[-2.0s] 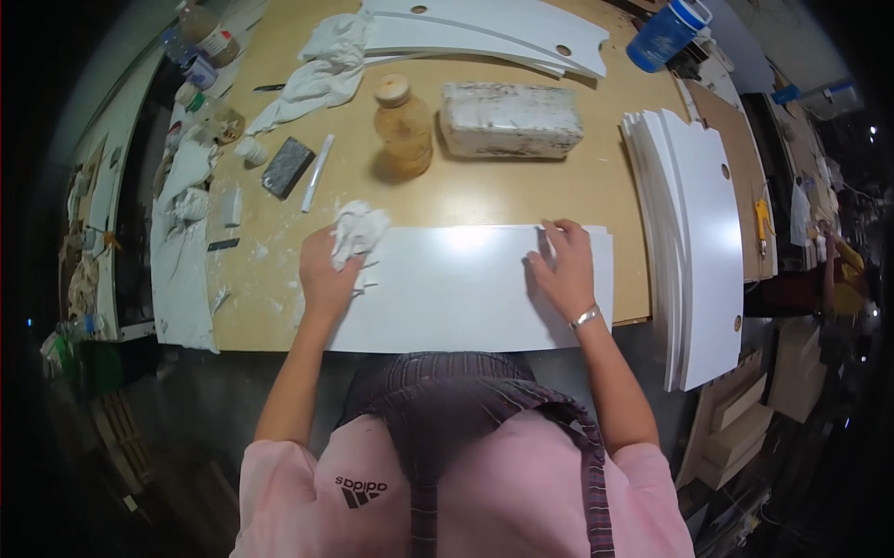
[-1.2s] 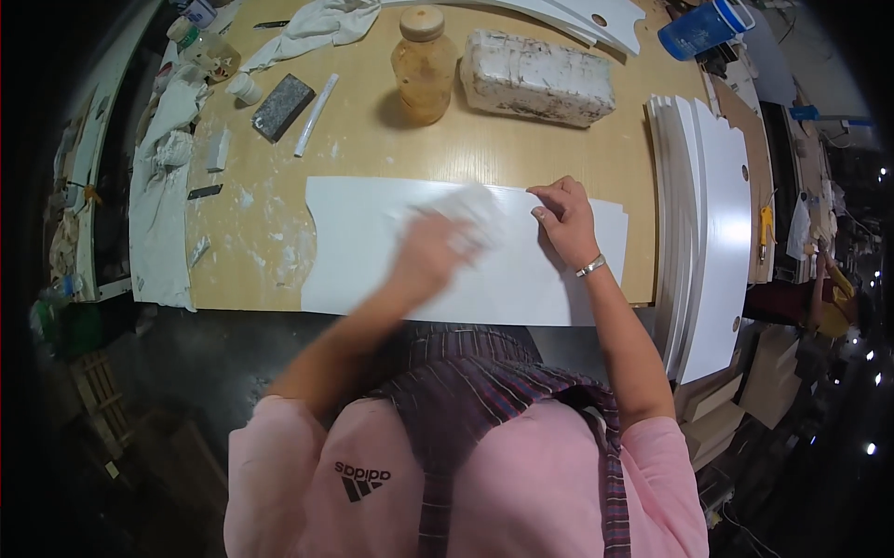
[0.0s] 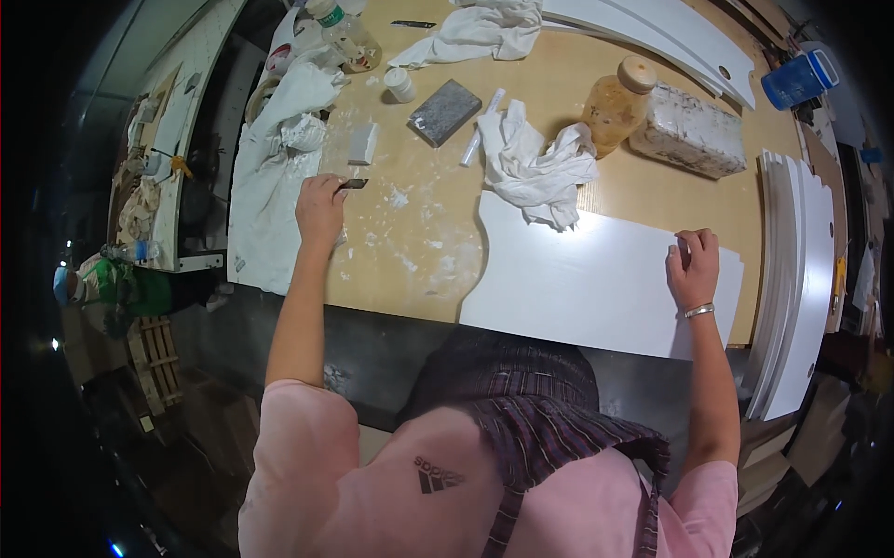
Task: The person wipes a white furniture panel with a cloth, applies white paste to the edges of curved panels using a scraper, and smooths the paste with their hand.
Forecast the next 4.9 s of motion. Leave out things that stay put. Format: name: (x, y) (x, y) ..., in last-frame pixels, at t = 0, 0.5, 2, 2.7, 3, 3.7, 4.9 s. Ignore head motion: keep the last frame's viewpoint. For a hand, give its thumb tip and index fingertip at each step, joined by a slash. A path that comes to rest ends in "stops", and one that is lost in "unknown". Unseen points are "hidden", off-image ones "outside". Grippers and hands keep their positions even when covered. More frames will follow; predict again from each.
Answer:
dark flat metal blade: (351, 184) (522, 236) (591, 264) (553, 250) (583, 257) (559, 254) (654, 316)
left hand: (344, 188)/(344, 179) (491, 243)/(495, 236) (549, 264)/(550, 266) (522, 246)/(523, 244) (541, 237)/(546, 238) (530, 243)/(531, 241) (628, 310)/(637, 309)
right hand: (680, 249)/(683, 238) (677, 247)/(683, 238) (668, 248)/(672, 236) (703, 324)/(720, 299) (705, 324)/(721, 300) (704, 324)/(721, 300) (706, 333)/(729, 312)

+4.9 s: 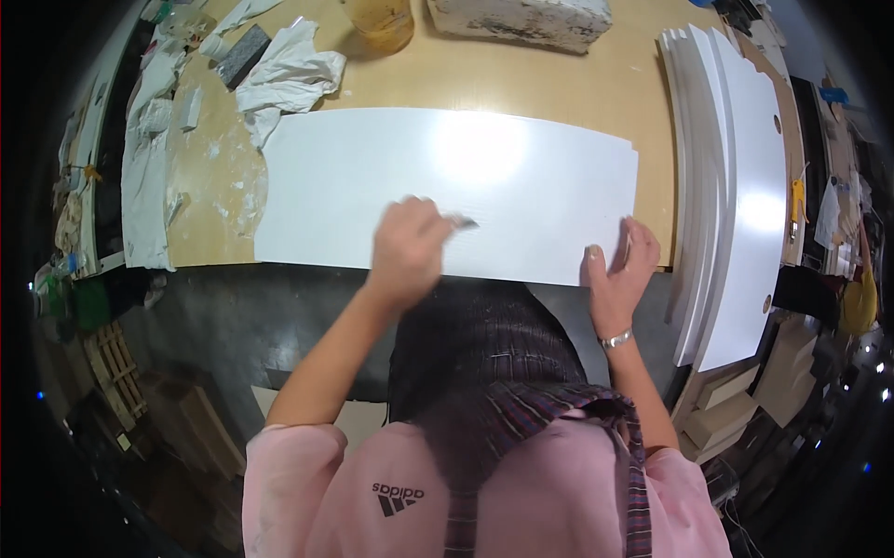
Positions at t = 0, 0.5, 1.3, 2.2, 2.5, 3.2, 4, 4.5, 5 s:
white panel with curved end: (450, 193) (457, 190) (470, 190) (460, 188) (446, 188) (451, 185) (441, 186) (447, 195) (421, 185)
dark flat metal blade: (462, 223) (588, 192) (600, 229) (297, 171) (269, 212) (318, 196) (190, 155) (203, 150) (203, 150)
left hand: (446, 223)/(458, 221) (574, 207)/(583, 204) (583, 229)/(586, 228) (322, 180)/(321, 189) (289, 224)/(289, 237) (307, 210)/(307, 216) (230, 131)/(230, 140) (294, 240)/(284, 216) (259, 199)/(259, 193)
right hand: (595, 252)/(627, 223) (589, 274)/(618, 245) (587, 272)/(614, 246) (597, 271)/(620, 250) (597, 269)/(620, 248) (597, 268)/(620, 248) (551, 242)/(580, 215) (411, 156)/(444, 133) (387, 107)/(424, 118)

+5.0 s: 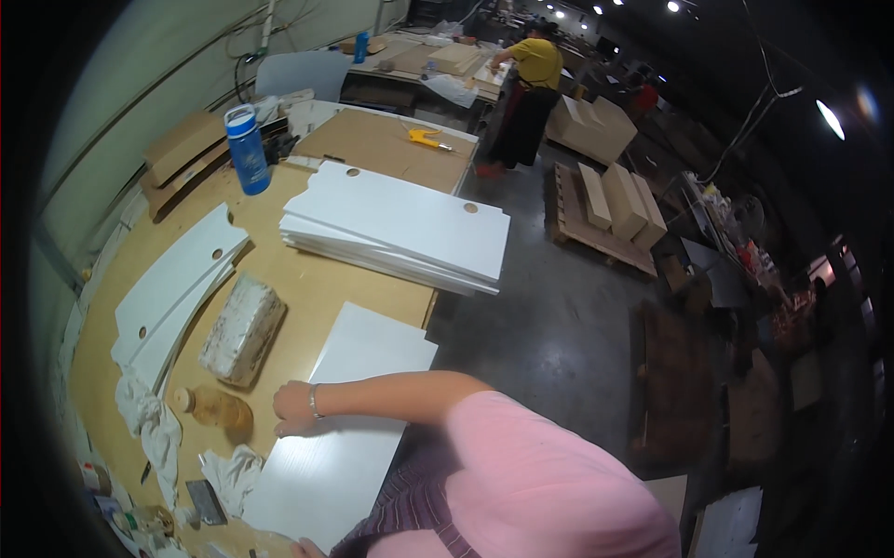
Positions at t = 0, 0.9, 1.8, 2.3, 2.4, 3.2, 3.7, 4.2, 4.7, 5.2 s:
white panel with curved end: (339, 439) (345, 489) (324, 504) (317, 485) (317, 488) (329, 498) (331, 505) stops
left hand: (313, 542)/(309, 542) outside outside outside outside outside outside outside/(209, 557) outside outside
right hand: (284, 437)/(298, 421) (300, 457)/(328, 436) (309, 448)/(331, 428) (300, 434)/(326, 418) (299, 435)/(324, 419) (309, 443)/(336, 425) (305, 449)/(332, 428) stops

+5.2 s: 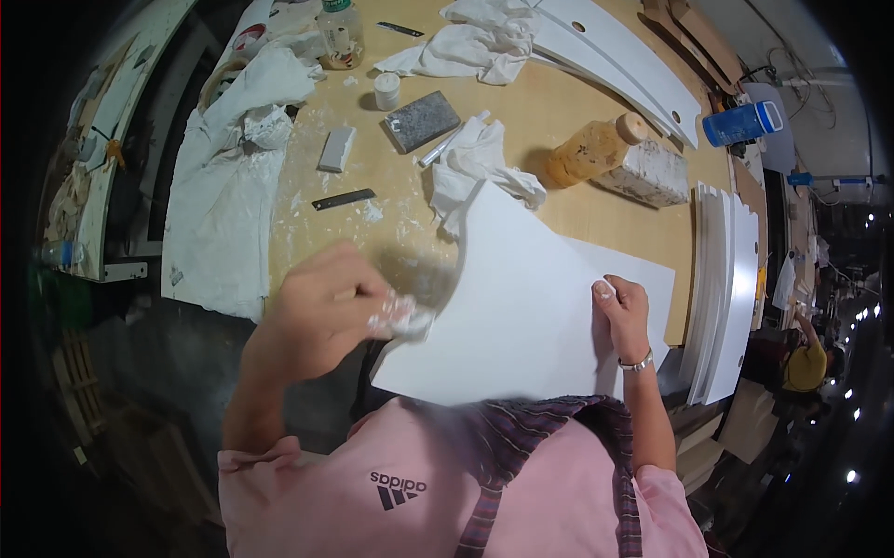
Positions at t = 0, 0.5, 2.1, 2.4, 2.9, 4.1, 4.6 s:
white panel with curved end: (520, 310) (569, 268) (491, 234) stops
small paste-smeared grey applicator pad: (402, 322) (369, 279) (288, 198) (295, 184) (285, 150) (286, 156) (291, 175)
paste-covered metal scraper: hidden hidden (253, 122) (253, 123) (253, 139) (259, 141) (258, 130)
left hand: (393, 312)/(398, 297) (358, 298)/(362, 280) (238, 119)/(241, 115) (240, 123)/(243, 122) (236, 155)/(241, 149) (245, 160)/(249, 155) (255, 184)/(261, 179)
right hand: (592, 285)/(608, 303) (620, 238)/(630, 260) (295, 207)/(293, 201) (302, 187)/(303, 181) (299, 146)/(293, 147) (301, 151)/(291, 154) (307, 176)/(297, 177)

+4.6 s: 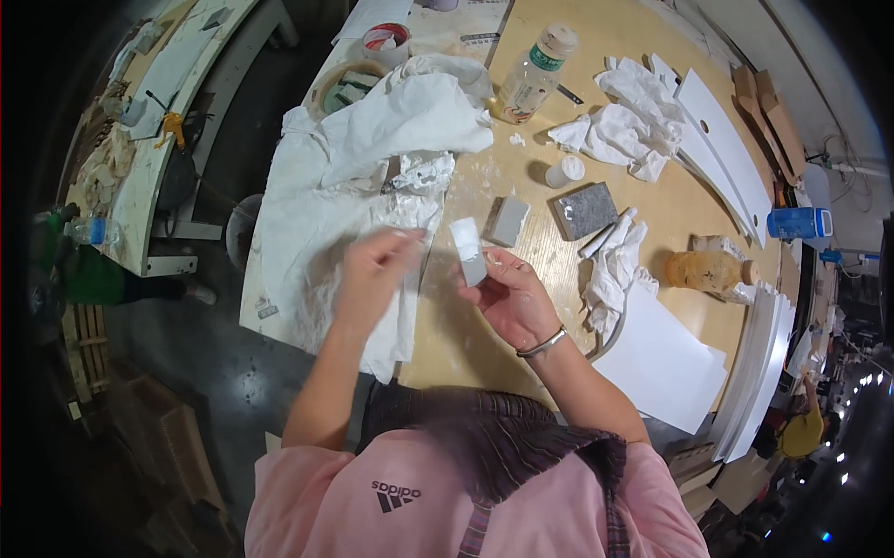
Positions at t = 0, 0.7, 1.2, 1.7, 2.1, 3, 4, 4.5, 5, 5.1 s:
white panel with curved end: (659, 356) (649, 359) (640, 356) (657, 382) (642, 411) (632, 420) (638, 414) (635, 412) (638, 408) (637, 405)
small paste-smeared grey applicator pad: (468, 251) (563, 370) (572, 371) (599, 393) (620, 408) (634, 417) (660, 398) (620, 438) (578, 464) (604, 447)
left hand: (411, 244)/(414, 237) (557, 374)/(565, 361) (569, 372)/(572, 372) (597, 415)/(598, 390) (598, 416)/(623, 403) (606, 419)/(634, 414) (629, 399)/(661, 392) (591, 438)/(623, 430) (556, 465)/(587, 457) (574, 455)/(605, 446)
right hand: (489, 258)/(467, 249) (667, 313)/(664, 310) (660, 304)/(663, 307) (703, 340)/(704, 355) (689, 372)/(686, 381) (682, 380)/(683, 391) (693, 382)/(691, 395) stops

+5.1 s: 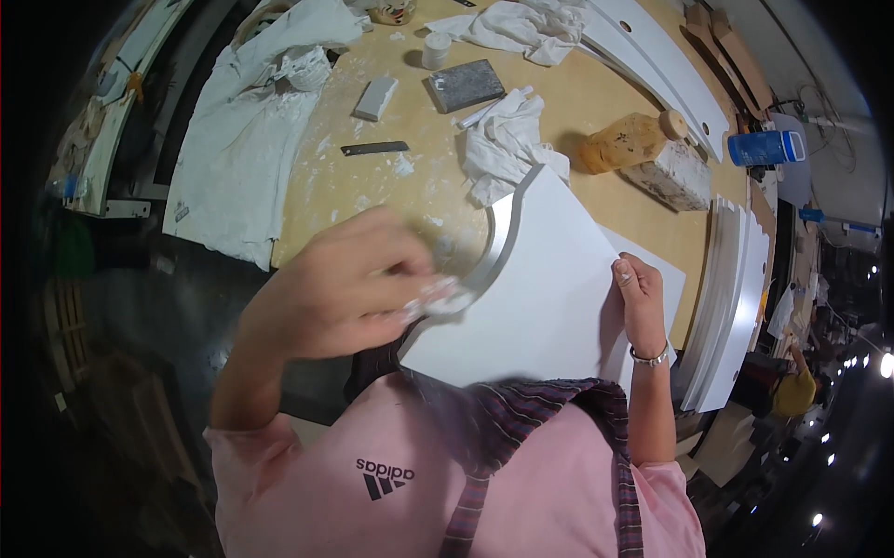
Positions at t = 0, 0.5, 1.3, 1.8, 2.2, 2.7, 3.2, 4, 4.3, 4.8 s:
white panel with curved end: (542, 296) (545, 293) (544, 290) (533, 288) (531, 292) (542, 289) (555, 287) (560, 286) stops
small paste-smeared grey applicator pad: (443, 301) (483, 268) (470, 240) (503, 192) (512, 146) (403, 312) (401, 306) (396, 300) (394, 321) (410, 305)
left hand: (402, 311)/(437, 293) (438, 279)/(470, 260) (440, 244)/(471, 225) (472, 210)/(513, 184) (474, 159)/(522, 133) (390, 302)/(421, 290) (359, 316)/(390, 296) (361, 316)/(397, 291) (359, 319)/(391, 297) (377, 303)/(411, 280)
right hand: (615, 263)/(621, 287) (623, 258)/(630, 286) (619, 254)/(625, 280) (613, 253)/(618, 278) (612, 257)/(612, 279) (618, 253)/(625, 279) (625, 250)/(634, 280) (632, 254)/(638, 283) stops

